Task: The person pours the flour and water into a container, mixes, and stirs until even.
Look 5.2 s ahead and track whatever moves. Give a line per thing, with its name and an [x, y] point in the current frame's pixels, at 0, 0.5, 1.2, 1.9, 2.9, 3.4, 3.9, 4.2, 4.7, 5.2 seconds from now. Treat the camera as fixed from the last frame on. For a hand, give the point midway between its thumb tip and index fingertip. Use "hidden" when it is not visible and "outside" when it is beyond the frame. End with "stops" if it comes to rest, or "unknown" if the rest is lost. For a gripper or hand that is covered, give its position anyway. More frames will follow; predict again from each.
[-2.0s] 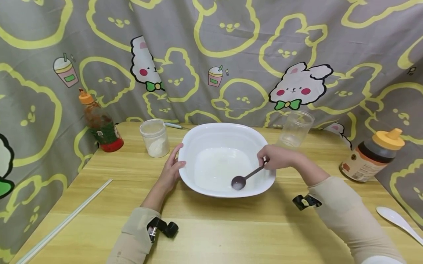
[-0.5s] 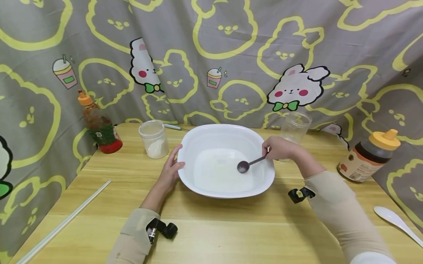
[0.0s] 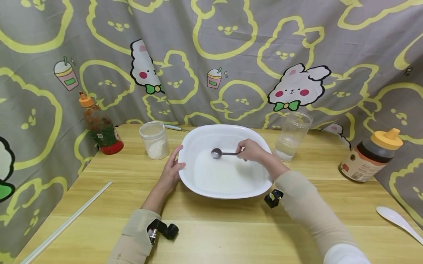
dark brown spoon: [225, 153] [214, 177] [250, 165] [236, 170] [242, 173] [235, 160] [244, 172] [246, 160] [230, 173] [246, 160]
right hand: [239, 156] [232, 174] [265, 160] [253, 165] [260, 167] [251, 161] [262, 165] [263, 158] [248, 169] [262, 158]

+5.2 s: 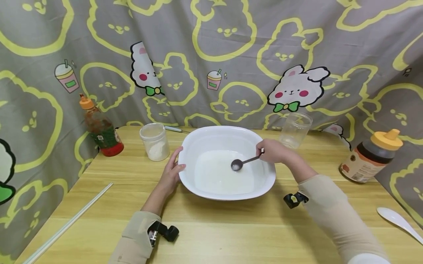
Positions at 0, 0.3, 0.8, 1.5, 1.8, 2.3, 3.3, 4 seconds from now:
dark brown spoon: [246, 161] [230, 162] [241, 177] [228, 163] [235, 177] [244, 160] [244, 162] [232, 170]
right hand: [262, 159] [247, 162] [258, 168] [243, 164] [253, 172] [260, 158] [259, 159] [249, 167]

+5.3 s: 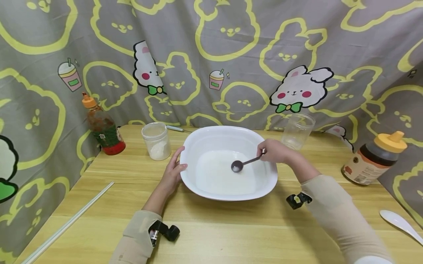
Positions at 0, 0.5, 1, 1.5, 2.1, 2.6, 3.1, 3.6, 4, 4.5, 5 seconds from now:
dark brown spoon: [247, 163] [227, 169] [247, 163] [227, 166] [252, 163] [223, 161] [246, 177] [234, 157] [223, 171] [249, 166] [226, 159]
right hand: [261, 160] [244, 168] [263, 160] [243, 165] [267, 159] [238, 161] [262, 169] [249, 157] [240, 168] [265, 162] [242, 160]

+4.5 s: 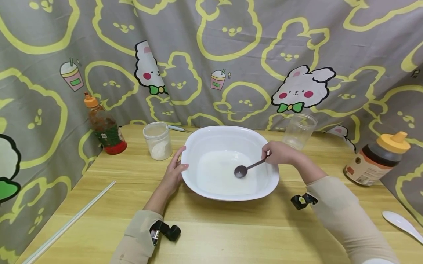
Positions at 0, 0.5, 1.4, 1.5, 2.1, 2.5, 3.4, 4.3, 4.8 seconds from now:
dark brown spoon: [251, 166] [228, 159] [248, 158] [245, 157] [229, 177] [256, 163] [250, 159] [249, 155] [236, 168]
right hand: [267, 162] [244, 161] [263, 158] [259, 156] [247, 172] [271, 158] [265, 157] [264, 155] [254, 165]

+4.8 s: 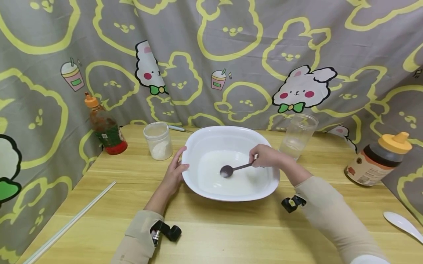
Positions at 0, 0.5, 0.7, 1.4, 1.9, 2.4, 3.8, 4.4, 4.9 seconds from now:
dark brown spoon: [237, 168] [241, 155] [226, 162] [257, 167] [228, 157] [239, 185] [225, 155] [243, 183] [250, 158]
right hand: [255, 165] [256, 156] [243, 162] [274, 162] [245, 159] [256, 177] [240, 157] [260, 174] [267, 156]

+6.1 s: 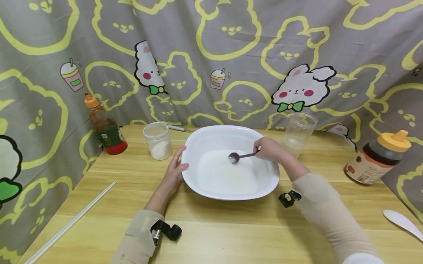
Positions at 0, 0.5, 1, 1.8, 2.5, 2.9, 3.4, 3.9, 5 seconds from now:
dark brown spoon: [243, 156] [230, 176] [249, 160] [237, 175] [245, 155] [230, 170] [254, 163] [224, 167] [224, 162]
right hand: [258, 156] [248, 172] [265, 158] [255, 169] [258, 156] [247, 167] [269, 160] [242, 166] [241, 161]

